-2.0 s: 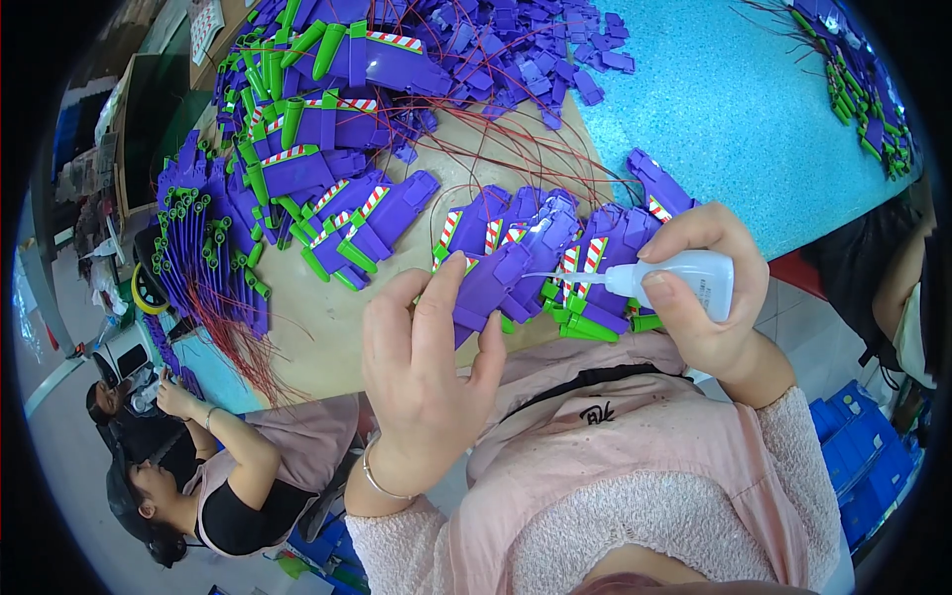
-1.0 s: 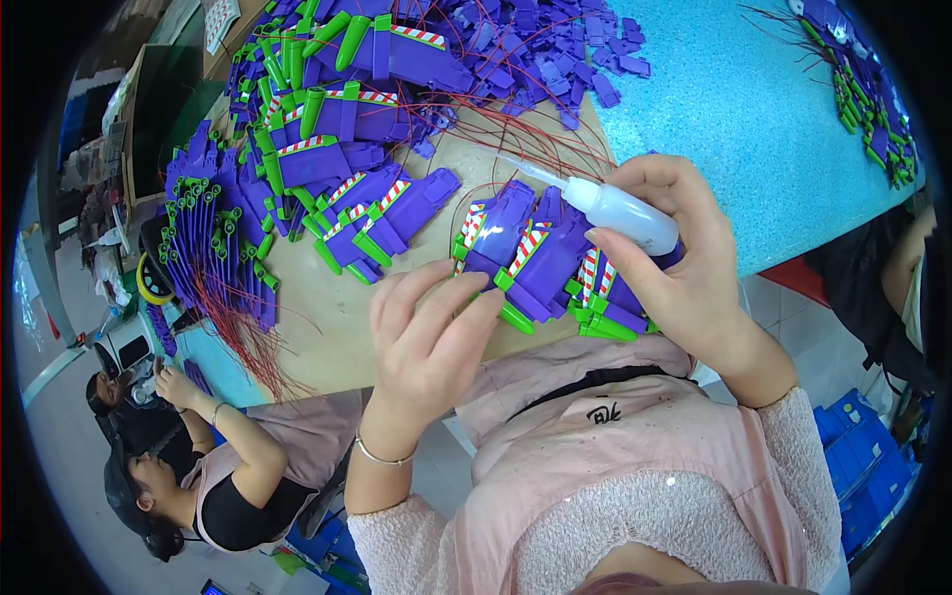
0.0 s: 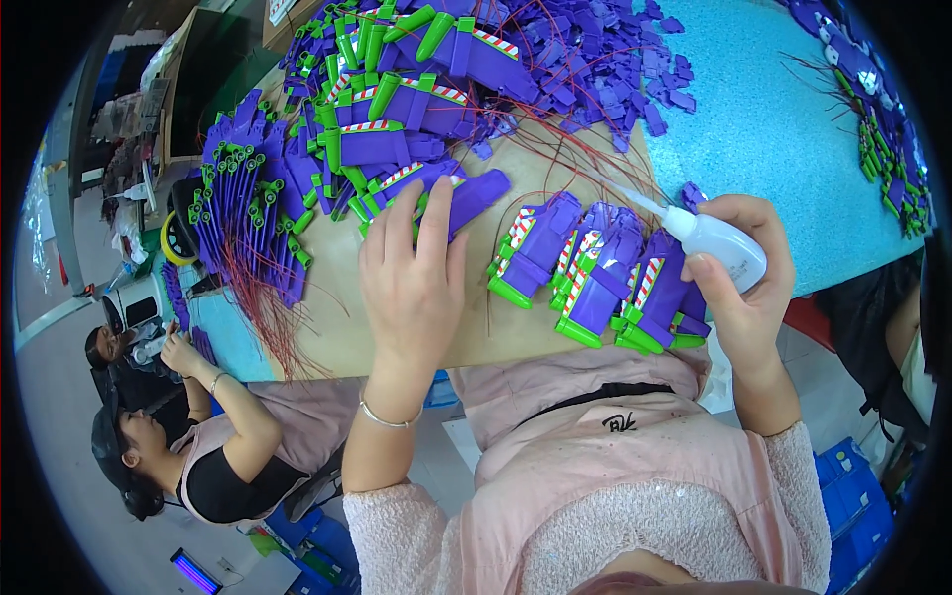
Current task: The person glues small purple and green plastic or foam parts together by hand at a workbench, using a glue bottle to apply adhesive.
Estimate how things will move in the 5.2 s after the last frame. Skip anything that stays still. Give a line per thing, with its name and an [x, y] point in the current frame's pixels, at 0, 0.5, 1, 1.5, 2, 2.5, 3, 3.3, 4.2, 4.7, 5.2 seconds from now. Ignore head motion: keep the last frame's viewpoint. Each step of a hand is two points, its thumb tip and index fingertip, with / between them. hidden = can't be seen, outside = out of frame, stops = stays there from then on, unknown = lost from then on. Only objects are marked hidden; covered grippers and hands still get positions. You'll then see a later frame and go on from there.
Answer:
white glue bottle: [717, 248] [690, 258] [670, 261] [680, 257] [676, 252] [660, 204] [601, 218] [613, 214] [698, 263] [681, 269] [691, 265]
purple and green toy wing: [454, 210] [511, 264] [511, 264] [506, 272] [508, 266] [549, 252] [542, 259] [543, 258] [561, 245] stops
purple and green toy wing: [414, 184] [414, 184] [414, 184] [414, 184] [414, 184] [414, 184] [414, 184] [414, 184] [513, 261] [517, 260] [505, 267]
left hand: [450, 240]/[444, 188] [498, 301]/[498, 246] [497, 302]/[500, 245] [489, 299]/[510, 248] [499, 296]/[517, 243] [520, 302]/[517, 259] [505, 315]/[508, 287] [500, 314]/[500, 289] [502, 294]/[502, 240] [500, 294]/[504, 238] [496, 293]/[511, 246]
right hand: [681, 257]/[705, 209] [649, 248]/[666, 228] [627, 259]/[640, 231] [635, 251]/[651, 224] [632, 244]/[646, 216] [634, 209]/[648, 171] [581, 236]/[598, 184] [592, 235]/[609, 184] [662, 249]/[677, 227] [637, 262]/[651, 242] [647, 257]/[659, 231]

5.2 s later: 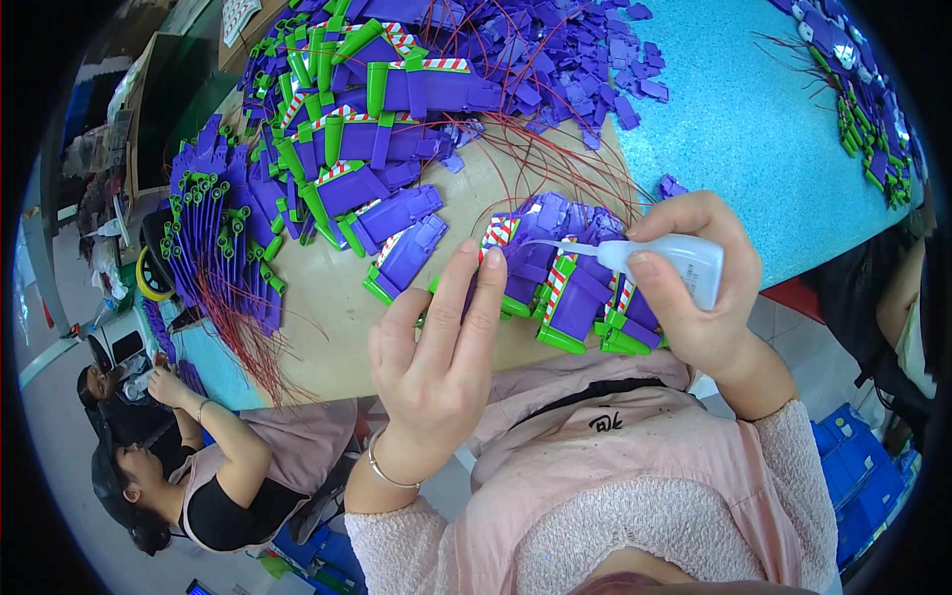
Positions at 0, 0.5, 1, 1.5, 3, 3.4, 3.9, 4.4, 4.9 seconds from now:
white glue bottle: [674, 268] [690, 268] [693, 276] [691, 284] [731, 277] [739, 277] [711, 300] [714, 299] [718, 294]
purple and green toy wing: [479, 283] [541, 245] [541, 245] [541, 245] hidden hidden hidden hidden hidden
purple and green toy wing: [408, 254] [403, 270] [491, 290] [500, 283] [487, 279] [493, 288] [495, 294] stops
left hand: [472, 309]/[483, 261] [414, 280]/[384, 248] [496, 308]/[466, 255] [491, 306]/[476, 254] [481, 323]/[492, 258] [501, 346]/[505, 269] [497, 343]/[505, 274] [494, 343]/[504, 274] [470, 341]/[502, 276]
right hand: [626, 263]/[638, 234] [656, 251]/[668, 224] [652, 261]/[662, 235] [632, 277]/[645, 252] [679, 262]/[689, 232] [690, 264]/[699, 234] [655, 295]/[664, 265] [647, 303]/[662, 272] [638, 302]/[652, 269]

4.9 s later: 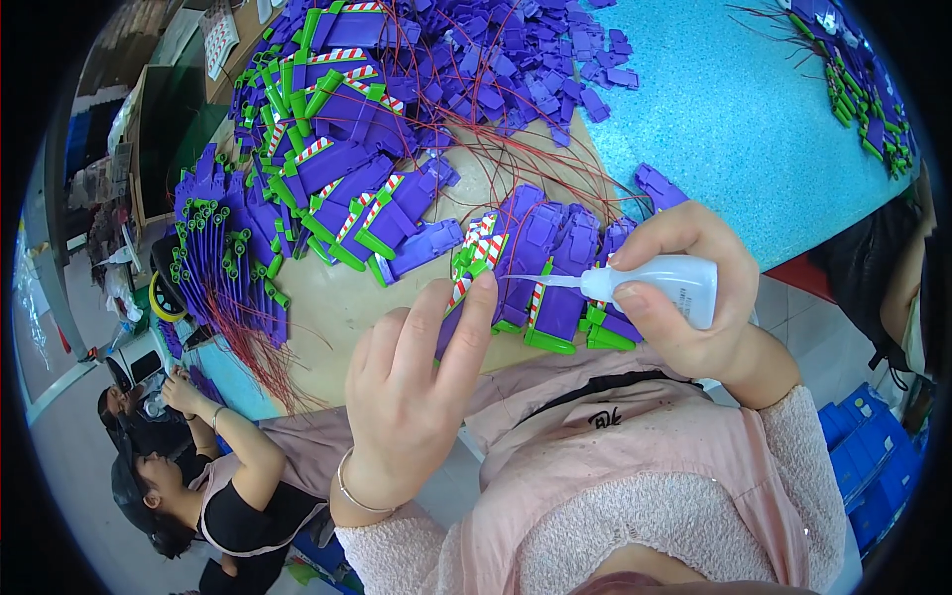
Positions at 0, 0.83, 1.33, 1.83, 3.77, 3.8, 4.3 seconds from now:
white glue bottle: [663, 287] [738, 234] [690, 244] [648, 273] [710, 129] stops
purple and green toy wing: [399, 213] [406, 211] [444, 287] [468, 289] [501, 424] [505, 420] [492, 418]
left hand: [456, 342]/[479, 279] [464, 247]/[433, 195] [445, 310]/[415, 257] [468, 321]/[452, 264] [491, 422]/[475, 425] [495, 418]/[479, 420] [503, 413]/[481, 397]
right hand: [608, 296]/[620, 262] [739, 212]/[728, 191] [655, 228]/[662, 207] [599, 274]/[610, 247] [534, 393]/[525, 369] [536, 387]/[532, 365] [532, 382]/[510, 351]

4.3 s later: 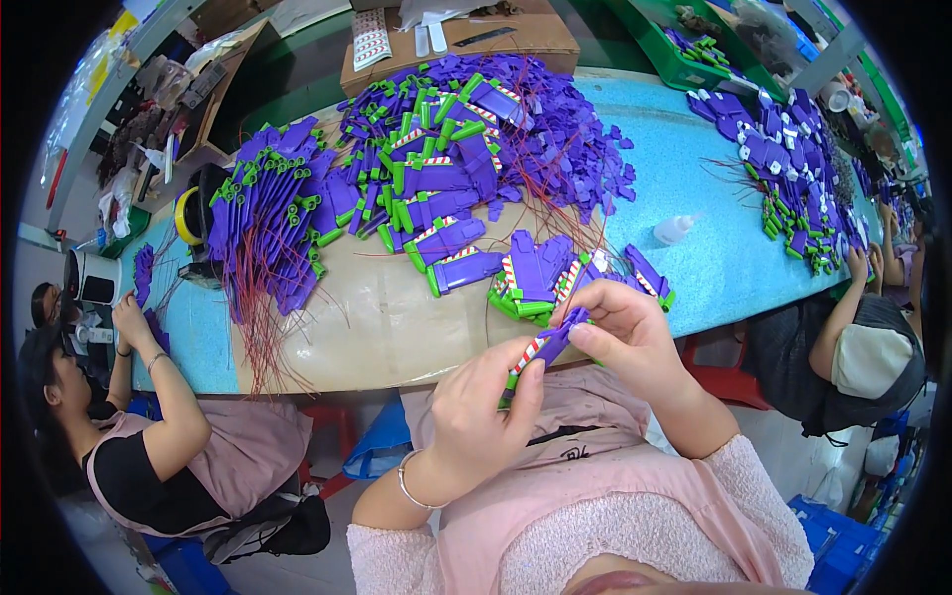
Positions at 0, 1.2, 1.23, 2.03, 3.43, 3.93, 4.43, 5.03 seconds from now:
purple and green toy wing: [541, 351] [549, 327] [550, 326] [581, 351] [607, 325] [677, 315] [740, 341] [597, 361]
small purple plastic cover: [576, 317] [566, 296] [567, 295] [557, 331] [553, 336] [639, 342] [710, 346] [565, 391]
left hand: [537, 366]/[527, 345] [523, 322]/[520, 297] [521, 320]/[517, 293] [549, 349]/[562, 298] [547, 339]/[548, 333] [566, 364]/[576, 352] [648, 422]/[672, 418] [547, 378]/[562, 363]
right hand: [570, 331]/[555, 312] [588, 315]/[559, 297] [588, 317]/[558, 298] [576, 365]/[566, 349] [573, 341]/[569, 340] [653, 320]/[647, 328] [723, 355]/[717, 355] [581, 384]/[573, 382]

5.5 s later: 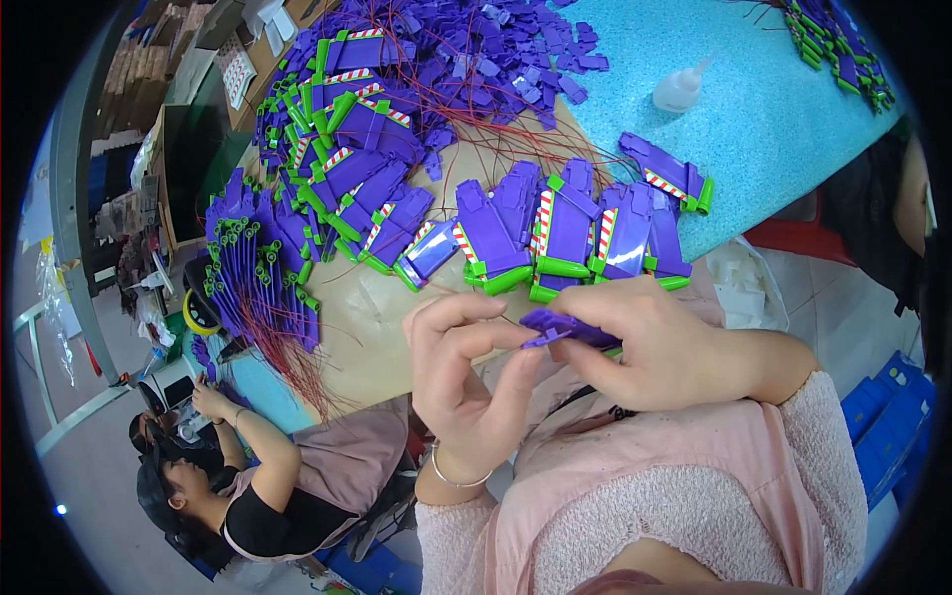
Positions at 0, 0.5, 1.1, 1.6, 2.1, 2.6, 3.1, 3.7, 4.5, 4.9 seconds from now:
purple and green toy wing: [577, 330] [577, 334] [566, 349] [567, 359] [573, 351] [592, 355] [577, 333] [615, 399] [702, 364] [602, 339]
small purple plastic cover: [541, 339] [544, 330] [550, 350] [550, 361] [543, 347] [554, 326] [548, 322] hidden hidden hidden
left hand: [534, 344]/[515, 338] [551, 337]/[543, 322] [558, 354]/[548, 335] [559, 367]/[543, 346] [519, 342]/[534, 333] [500, 319]/[527, 319] [540, 338]/[522, 316] [600, 376]/[631, 347] [587, 367]/[600, 355] [423, 180]/[410, 178]
right hand: [564, 353]/[557, 328] [563, 352]/[574, 340] [572, 370]/[577, 347] [573, 377]/[590, 363] [574, 364]/[580, 352] [598, 327]/[556, 369] [575, 350]/[565, 339] [662, 424]/[640, 407] [712, 392]/[692, 381] [593, 365]/[579, 355]

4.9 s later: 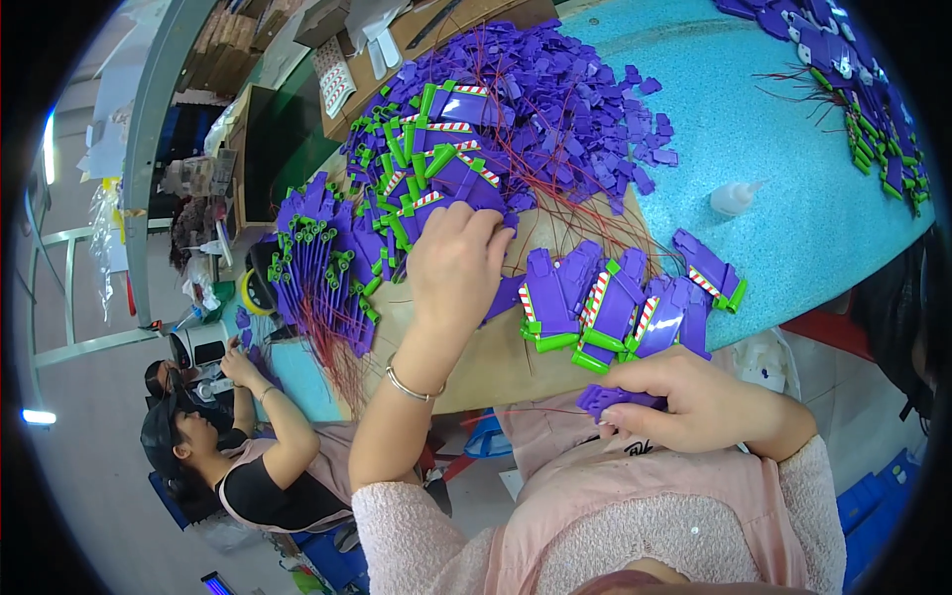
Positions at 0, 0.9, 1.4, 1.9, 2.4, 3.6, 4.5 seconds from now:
white glue bottle: [732, 198] [732, 198] [732, 198] [732, 198] [732, 198] [757, 275] [730, 291]
purple and green toy wing: [625, 402] [622, 372] [607, 373] [563, 336] [606, 319] [608, 329] [562, 325]
small purple plastic cover: hidden [524, 334] [584, 366] [553, 280] [620, 278] [632, 301] [585, 296]
left hand: [500, 232]/[490, 228] [522, 343]/[519, 329] [588, 372]/[575, 360] [539, 300]/[551, 281] [527, 355]/[515, 340] [589, 350]/[569, 303] [555, 346]/[548, 295]
right hand: [612, 424]/[603, 414] [609, 380]/[594, 378] [603, 394]/[599, 371] [726, 298]/[742, 247] [711, 205]/[730, 161] [743, 261]/[745, 247] [705, 277]/[714, 266]

